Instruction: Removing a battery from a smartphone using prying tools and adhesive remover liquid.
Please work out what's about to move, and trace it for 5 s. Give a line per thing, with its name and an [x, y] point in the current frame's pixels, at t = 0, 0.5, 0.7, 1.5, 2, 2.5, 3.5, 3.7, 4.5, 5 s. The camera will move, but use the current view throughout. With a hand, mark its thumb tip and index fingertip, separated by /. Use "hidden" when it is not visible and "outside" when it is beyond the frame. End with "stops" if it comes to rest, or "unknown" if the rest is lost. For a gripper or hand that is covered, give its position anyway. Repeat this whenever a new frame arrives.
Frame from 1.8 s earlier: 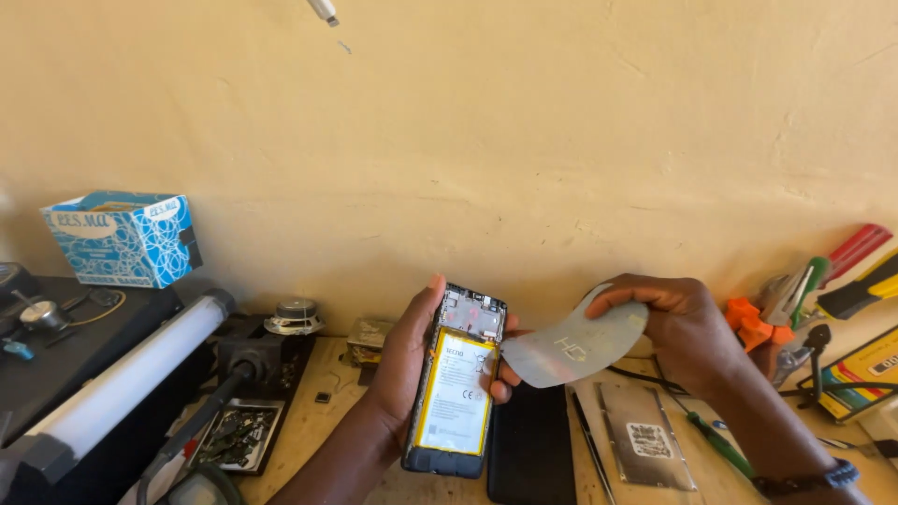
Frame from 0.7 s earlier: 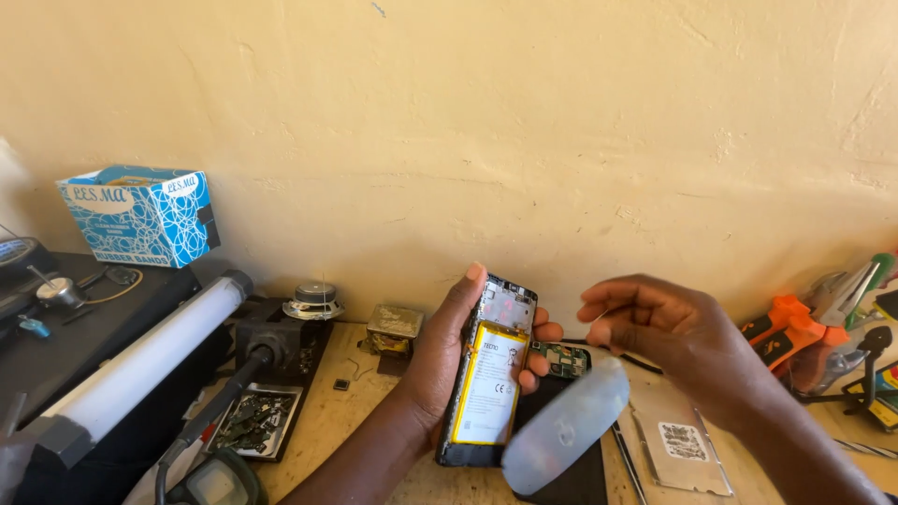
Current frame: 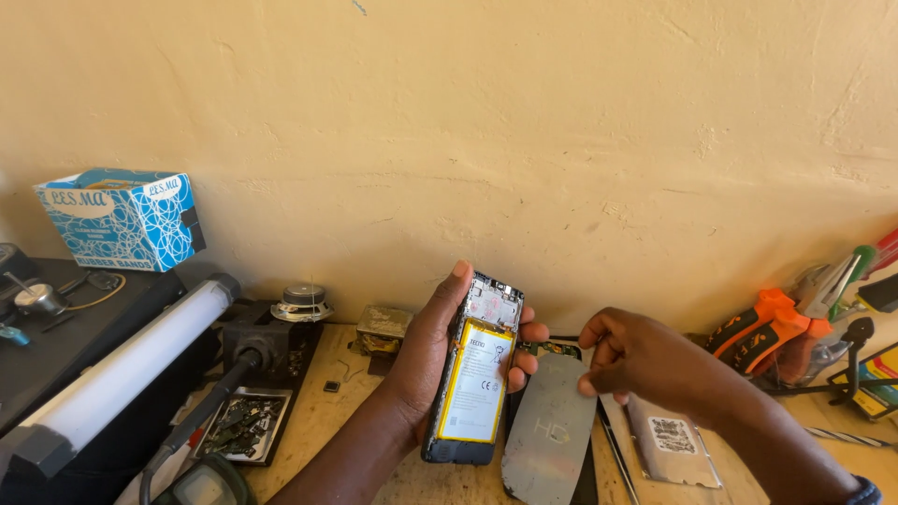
opened smartphone with yellow-edged battery: [474, 370] [487, 386] [486, 386] [523, 447] [522, 449] [520, 447] [518, 458] [523, 462] [530, 467] [513, 440]
gray-blue plastic pry card marked HD: [551, 428] [576, 340] [580, 329] [609, 340] [577, 324] [604, 363] [562, 323] [569, 335] [575, 364] [521, 303]
left hand: [465, 265]/[531, 317] [478, 275]/[545, 325] [473, 273]/[550, 339] [551, 324]/[595, 408] [549, 321]/[593, 419] [539, 317]/[606, 404] [567, 353]/[596, 443] [566, 340]/[612, 420] [555, 339]/[595, 435] [543, 325]/[588, 399]
right hand: [581, 385]/[582, 359] [618, 299]/[615, 279] [558, 367]/[557, 354] [563, 335]/[577, 330] [558, 353]/[565, 327] [555, 352]/[555, 356] [548, 375]/[543, 363] [542, 385]/[539, 372] [553, 387]/[555, 379] [554, 346]/[582, 304]

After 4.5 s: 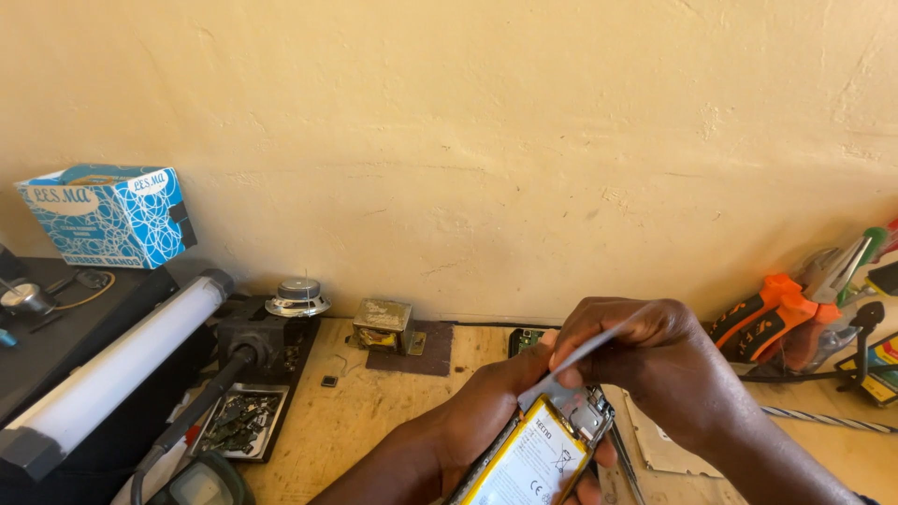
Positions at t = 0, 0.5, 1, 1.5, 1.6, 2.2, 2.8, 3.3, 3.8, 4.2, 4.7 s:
opened smartphone with yellow-edged battery: [533, 462] [515, 434] [506, 446] [506, 441] [506, 442] [516, 439] [542, 383] [537, 384] [527, 392] [528, 391] [528, 332]
gray-blue plastic pry card marked HD: [578, 356] [522, 295] [519, 286] [539, 281] [543, 282] [556, 293] [580, 255] [590, 277] [602, 304] [584, 271] [626, 254]
left hand: [558, 330]/[599, 428] [545, 316]/[592, 391] [561, 316]/[597, 371] [548, 297]/[582, 365] [553, 307]/[581, 362] [523, 302]/[609, 362] [545, 337]/[555, 353] [528, 320]/[539, 350] [528, 332]/[533, 343] [529, 331]/[532, 337] [462, 282]/[473, 264]
right hand: [556, 380]/[558, 372] [556, 338]/[585, 295] [513, 385]/[524, 375] [521, 382]/[537, 358] [522, 384]/[541, 351] [545, 364]/[534, 332] [575, 321]/[564, 292] [571, 329]/[561, 298] [561, 348]/[550, 313] [563, 345]/[553, 326] [578, 312]/[566, 283]

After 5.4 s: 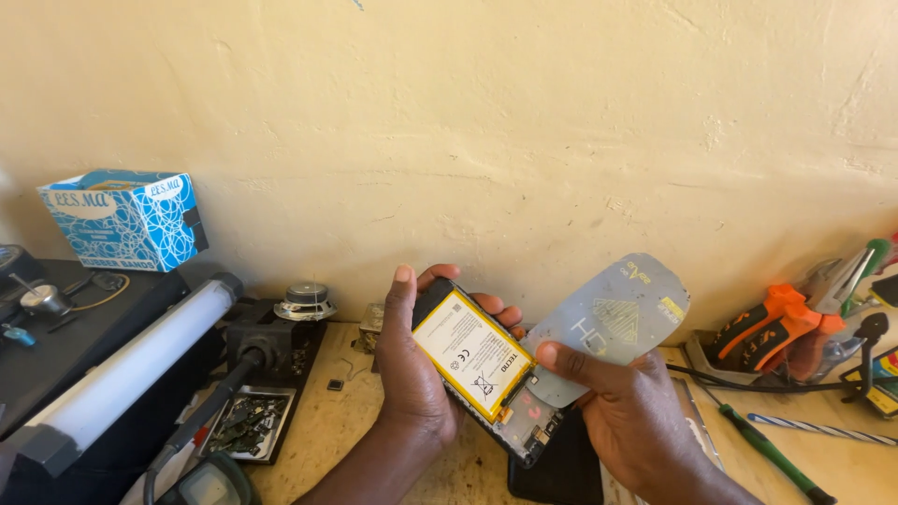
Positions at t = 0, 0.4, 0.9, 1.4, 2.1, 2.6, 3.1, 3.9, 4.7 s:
gray-blue plastic pry card marked HD: [606, 325] [607, 326] [600, 337] [596, 329] [595, 338] [588, 355] [597, 340] [588, 315] [592, 328]
left hand: [400, 274]/[453, 278] [407, 276]/[456, 282] [400, 272]/[460, 278] [393, 265]/[457, 275] [382, 260]/[455, 277] [380, 263]/[455, 278] [389, 264]/[460, 280] [387, 256]/[468, 273] [396, 273]/[472, 278]
right hand: [542, 347]/[549, 311] [539, 353]/[550, 322] [533, 360]/[529, 335] [535, 353]/[529, 333] [547, 350]/[547, 334] [546, 361]/[532, 349] [540, 351]/[536, 334] [531, 361]/[521, 327] [530, 366]/[529, 334]

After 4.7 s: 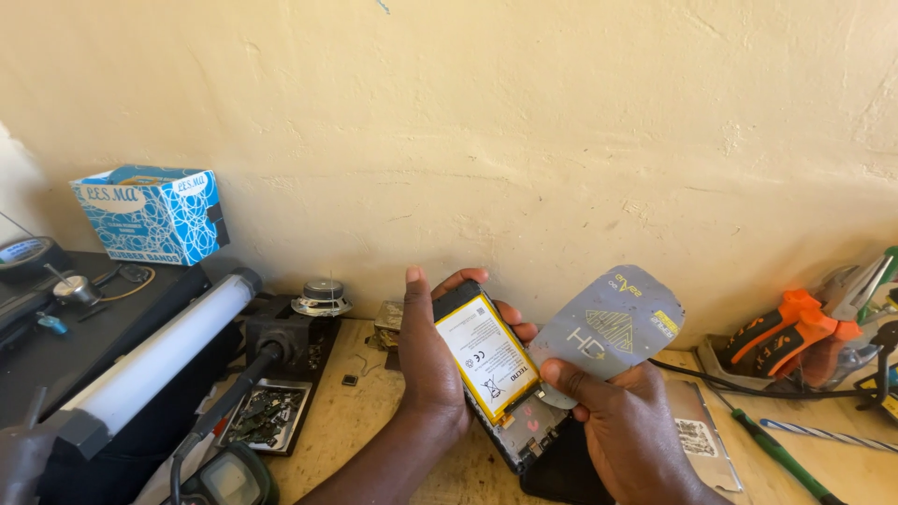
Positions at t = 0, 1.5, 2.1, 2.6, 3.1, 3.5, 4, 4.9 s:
opened smartphone with yellow-edged battery: [492, 368] [606, 346] [619, 298] [577, 320] [531, 344] [492, 364] [491, 383] [506, 385]
gray-blue plastic pry card marked HD: [605, 330] [718, 387] [685, 343] [645, 317] [600, 287] [570, 379] [573, 388] [583, 399]
clear plastic bottle with white cap: hidden [45, 181] [45, 181] outside outside [430, 271] [641, 331] [650, 326]
left hand: [411, 272]/[486, 278] [469, 323]/[515, 325] [406, 354]/[439, 361] unknown
right hand: [541, 367]/[541, 334] [378, 233]/[364, 265] [62, 138]/[124, 120] outside outside [397, 333]/[407, 188] [642, 350]/[587, 307] [643, 345]/[582, 328]

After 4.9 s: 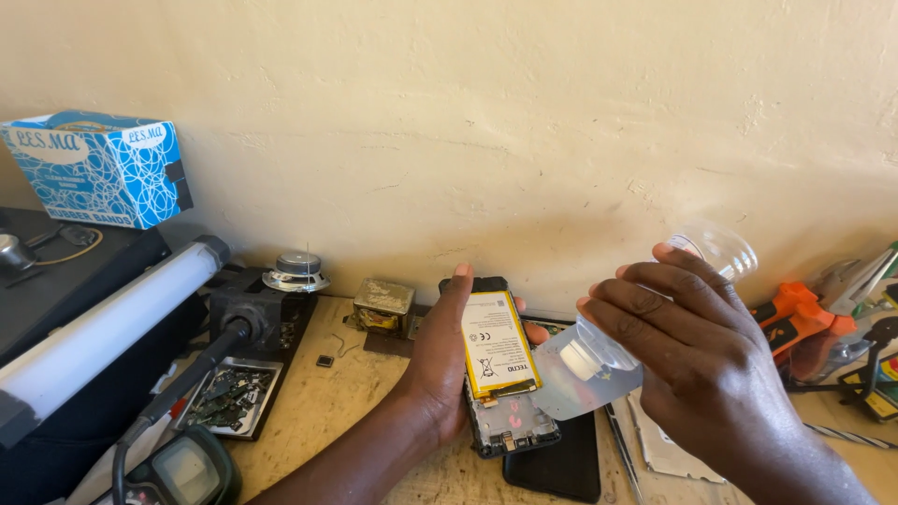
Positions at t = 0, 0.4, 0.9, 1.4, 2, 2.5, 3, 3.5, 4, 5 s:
opened smartphone with yellow-edged battery: [502, 362] [509, 366] [510, 367] [511, 369] [511, 369] [513, 371] [514, 371] [520, 353] [512, 370] [490, 342]
gray-blue plastic pry card marked HD: [582, 377] [588, 384] [589, 384] [592, 386] [591, 386] [595, 388] [610, 375] [635, 370] [628, 351] [599, 307]
clear plastic bottle with white cap: [659, 302] [659, 305] [664, 303] [666, 306] [668, 305] [671, 305] [645, 276] [315, 330] [313, 364] [313, 364]
left hand: [462, 267]/[524, 309] [468, 271]/[531, 311] [463, 269]/[530, 313] [464, 273]/[532, 312] [466, 272]/[534, 314] [465, 273]/[534, 317] [471, 278]/[536, 319] [483, 284]/[541, 318] [477, 268]/[529, 298] [414, 265]/[503, 278]
right hand: [651, 321]/[588, 302] [637, 321]/[585, 307] [646, 321]/[589, 309] [642, 324]/[591, 309] [653, 325]/[592, 310] [658, 326]/[593, 310] [596, 305]/[657, 208] [283, 357]/[313, 287] [334, 353]/[374, 258] [619, 332]/[601, 382]

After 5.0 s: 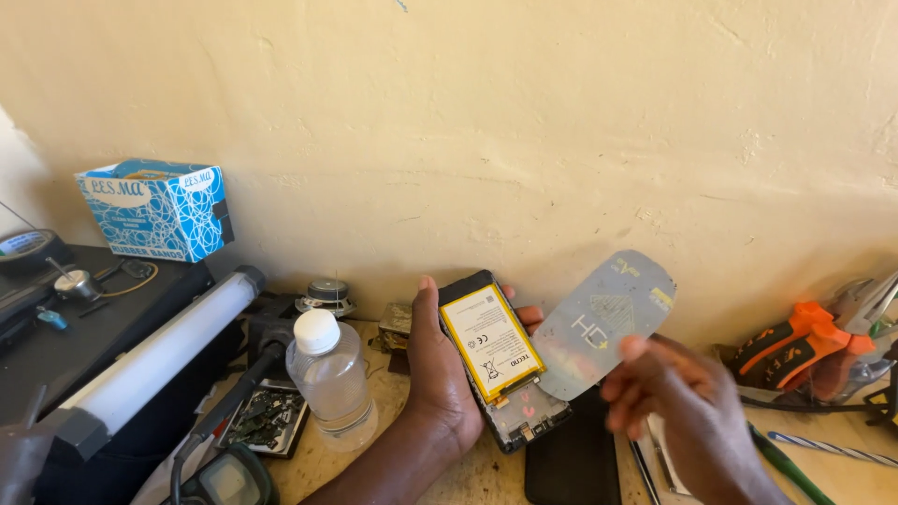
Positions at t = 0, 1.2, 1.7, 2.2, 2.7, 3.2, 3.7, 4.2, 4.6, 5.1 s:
opened smartphone with yellow-edged battery: [500, 356] [518, 388] [523, 393] [528, 396] [531, 402] [525, 398] [514, 384] stops
gray-blue plastic pry card marked HD: [603, 323] [624, 367] [623, 367] [616, 369] [609, 366] [613, 342] [601, 327] [611, 334] [617, 346] [626, 341]
left hand: [426, 283]/[511, 294] [466, 306]/[515, 291] [470, 306]/[523, 293] [477, 310]/[528, 297] [482, 313]/[531, 302] [472, 307]/[524, 298] [461, 306]/[505, 291] stops
right hand: [625, 346]/[609, 395] [573, 388]/[581, 402] [576, 387]/[561, 357] [578, 387]/[585, 401] [579, 387]/[595, 443] [571, 381]/[587, 430] [571, 386]/[592, 426] [576, 383]/[590, 422] [570, 388]/[589, 442] [577, 392]/[591, 450]

